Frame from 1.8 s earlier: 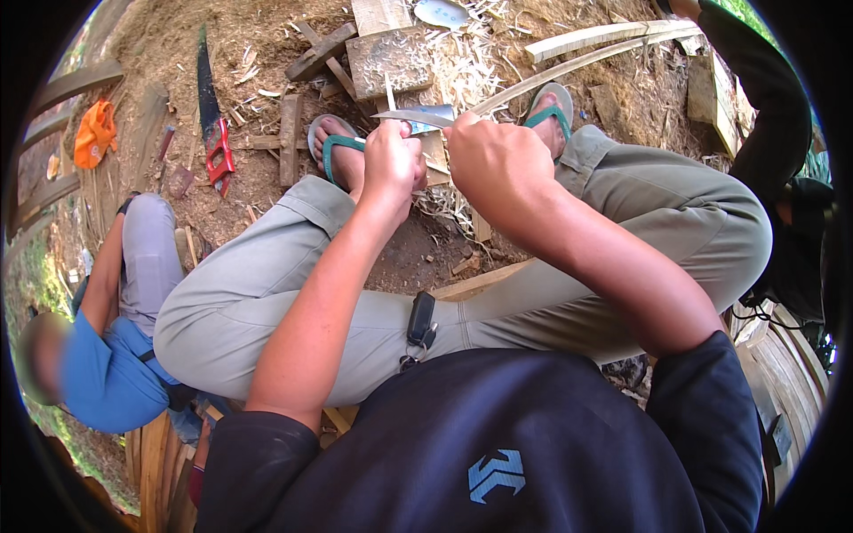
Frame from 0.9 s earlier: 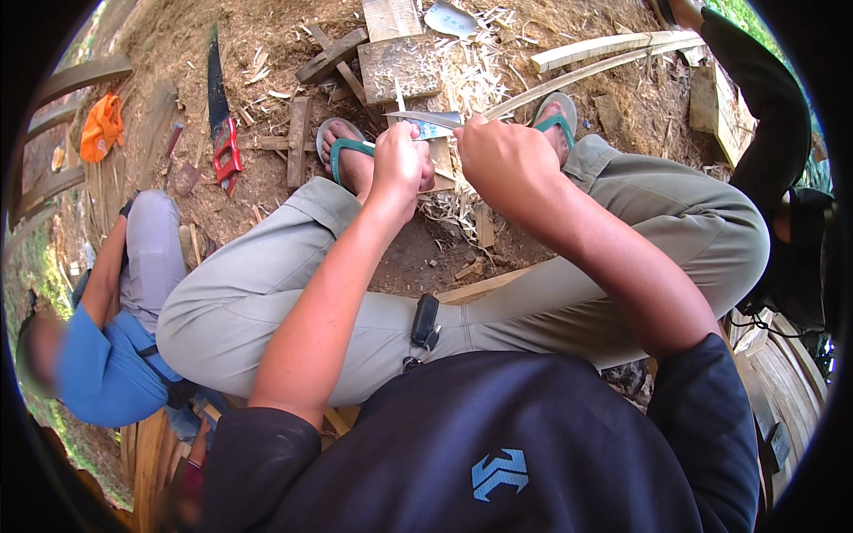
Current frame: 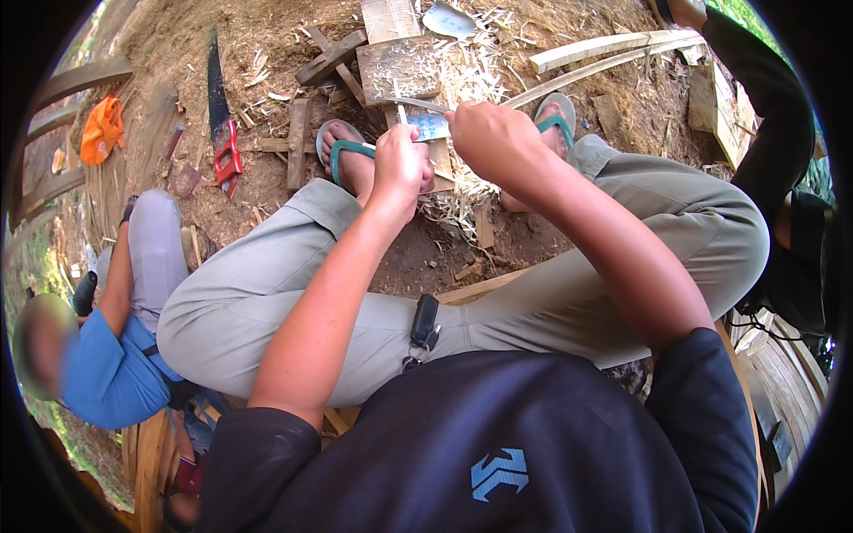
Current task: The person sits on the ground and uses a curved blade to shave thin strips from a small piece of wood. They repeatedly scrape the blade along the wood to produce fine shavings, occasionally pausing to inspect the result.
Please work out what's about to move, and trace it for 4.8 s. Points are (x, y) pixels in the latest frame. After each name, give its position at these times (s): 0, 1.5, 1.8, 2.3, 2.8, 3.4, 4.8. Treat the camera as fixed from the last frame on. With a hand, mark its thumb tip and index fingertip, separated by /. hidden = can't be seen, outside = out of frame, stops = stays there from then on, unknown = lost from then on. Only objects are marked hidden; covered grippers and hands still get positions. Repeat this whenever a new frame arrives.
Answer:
curved knife with wooden handle: (432, 107) (442, 96) (437, 108) (445, 67) (470, 10) (472, 13) (479, 3)
thin whittled wooden stick: (403, 116) (405, 114) (405, 115) (408, 106) (430, 92) (447, 97) (452, 94)
left hand: (410, 129)/(419, 135) (414, 126)/(426, 135) (415, 126)/(426, 134) (416, 117)/(429, 126) (431, 110)/(448, 129) (435, 126)/(460, 132) (446, 127)/(464, 144)
right hand: (469, 137)/(469, 135) (466, 118)/(482, 122) (464, 124)/(484, 134) (454, 83)/(473, 89) (463, 35)/(454, 51) (452, 40)/(458, 47) (455, 27)/(464, 32)

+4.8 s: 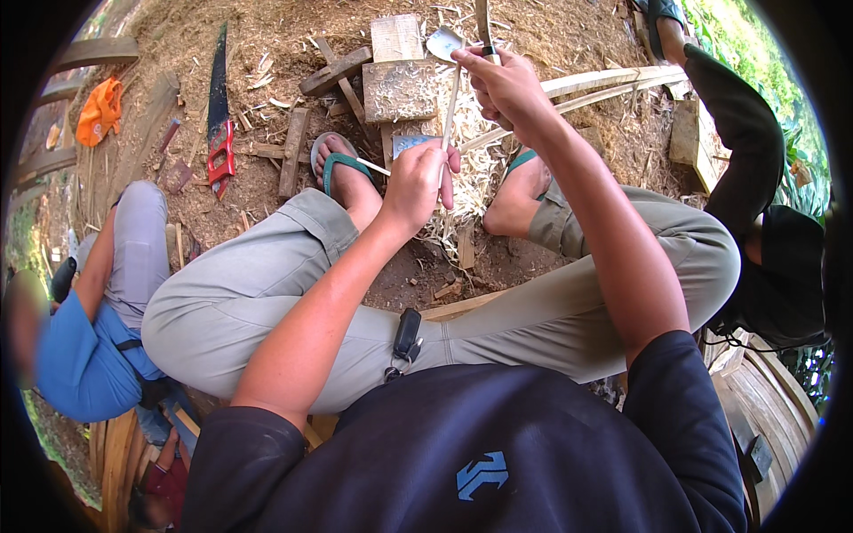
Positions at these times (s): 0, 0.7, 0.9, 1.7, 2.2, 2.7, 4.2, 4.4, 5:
curved knife with wooden handle: (484, 35) (483, 34) (482, 34) (442, 82) (435, 133) (445, 138) (445, 146) (441, 145) (427, 122)
thin whittled wooden stick: (449, 119) (447, 121) (448, 121) (416, 123) (405, 119) (408, 129) (408, 127) (406, 127) (411, 132)
left hand: (441, 149)/(456, 167) (434, 138)/(447, 163) (435, 138)/(446, 163) (412, 133)/(418, 154) (406, 136)/(410, 157) (408, 140)/(416, 158) (411, 142)/(418, 161) (409, 141)/(415, 161) (416, 144)/(425, 160)
right hand: (459, 56)/(466, 61) (459, 54)/(466, 63) (460, 56)/(465, 68) (438, 100)/(445, 112) (477, 151)/(483, 156) (492, 163)/(496, 163) (469, 169)/(486, 177) (476, 179)/(483, 178) (438, 137)/(456, 149)

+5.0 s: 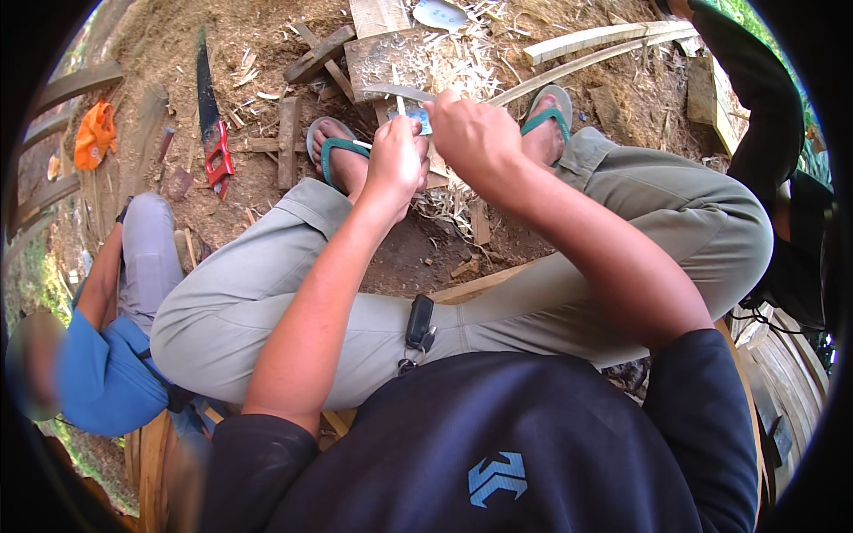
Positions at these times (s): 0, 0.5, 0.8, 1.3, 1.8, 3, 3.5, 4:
curved knife with wooden handle: (418, 95) (434, 111) (431, 111) (423, 91) (431, 109) (431, 112) (421, 107) (425, 100)
right hand: (432, 109)/(454, 120) (477, 143)/(488, 138) (455, 129)/(479, 139) (452, 121)/(461, 117) (462, 135)/(480, 137) (470, 147)/(479, 137) (455, 139)/(463, 132) (454, 123)/(465, 120)

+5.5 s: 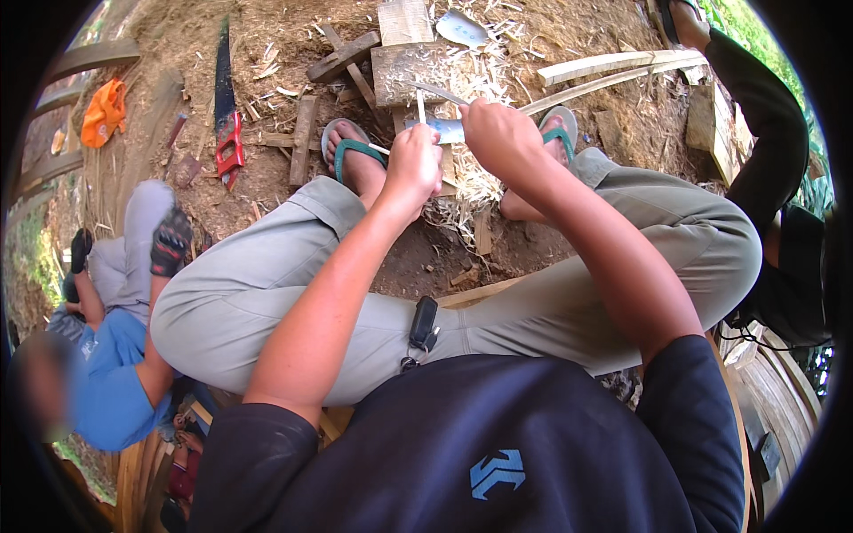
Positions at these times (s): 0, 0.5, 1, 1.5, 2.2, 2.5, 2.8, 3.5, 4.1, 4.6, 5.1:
curved knife with wooden handle: (450, 97) (450, 109) (455, 91) (495, 20) (520, 8) (519, 9) (503, 15) (449, 54) stops
thin whittled wooden stick: (422, 115) (420, 114) (422, 115) (454, 98) (434, 82) (408, 47) (389, 45) (357, 43) (369, 38) (376, 33) (376, 33)
left hand: (432, 131)/(436, 143) (424, 128)/(432, 142) (421, 126)/(433, 144) (432, 113)/(436, 143) (363, 74)/(419, 109) (357, 64)/(385, 65) (379, 61)/(375, 58) (384, 62)/(383, 61) (393, 67)/(390, 63) stops
right hand: (465, 112)/(483, 124) (473, 132)/(489, 138) (478, 113)/(486, 118) (480, 40)/(467, 58) (491, 21)/(482, 29) (490, 24)/(483, 32) (477, 33)/(469, 39) (427, 82)/(432, 94) (421, 87)/(418, 112) (424, 85)/(421, 105) (422, 87)/(423, 103)

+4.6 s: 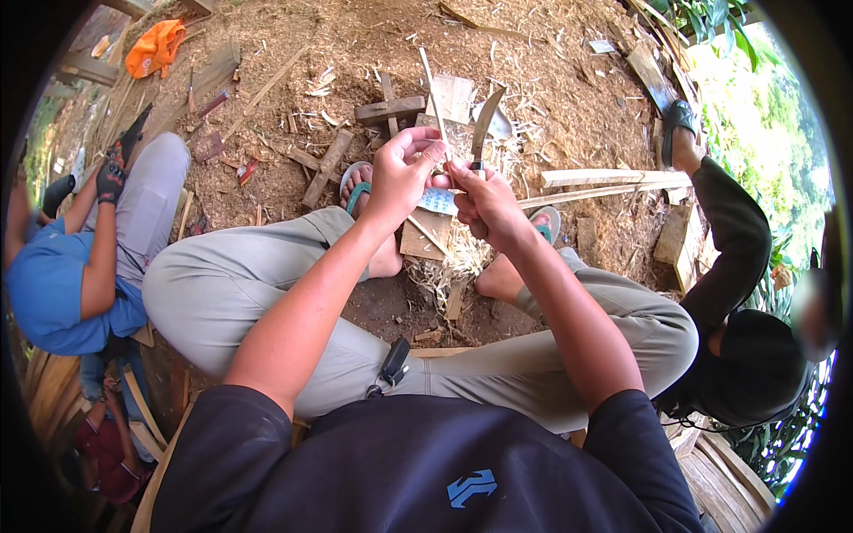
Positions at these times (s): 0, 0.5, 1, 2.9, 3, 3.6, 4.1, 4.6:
left hand: (443, 145)/(441, 138) (442, 144)/(441, 138) (437, 134)/(435, 126) (444, 146)/(429, 126) (446, 149)/(431, 128) (448, 150)/(435, 135) (448, 150)/(433, 137) (452, 161)/(435, 133)
right hand: (456, 163)/(448, 178) (454, 164)/(450, 177) (454, 166)/(448, 183) (446, 175)/(446, 187) (446, 175)/(447, 188) (446, 173)/(450, 186) (444, 174)/(451, 185) (441, 181)/(453, 181)

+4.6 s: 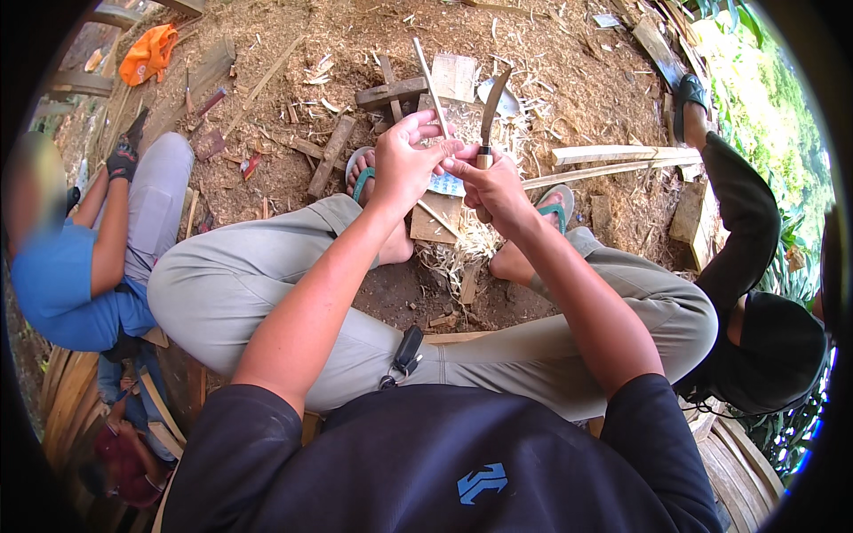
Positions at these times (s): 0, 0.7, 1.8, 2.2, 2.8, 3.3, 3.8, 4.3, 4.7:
curved knife with wooden handle: (485, 132) (484, 139) (458, 133) stops
thin whittled wooden stick: (433, 95) (399, 84) (415, 90) (467, 97) (493, 129) (494, 130) (518, 146) (507, 144) (507, 136)
thin whittled wooden stick: (432, 212) (432, 212) (407, 199) (522, 127) (501, 137) (504, 138) (529, 155) (519, 153) (518, 145)
left hand: (459, 141)/(440, 113) (420, 104)/(419, 108) (430, 116)/(425, 116) (470, 136)/(462, 127) (486, 164)/(484, 152) (489, 170)/(486, 159) (482, 179)/(480, 171) (473, 167)/(474, 171) (466, 150)/(470, 157)
right hand: (448, 162)/(461, 162) (451, 168)/(464, 165) (425, 207)/(426, 202) (521, 122)/(518, 121) (502, 136)/(500, 135) (502, 132)/(502, 127) (509, 155)/(510, 151) (522, 132)/(518, 127) (525, 125)/(522, 119)

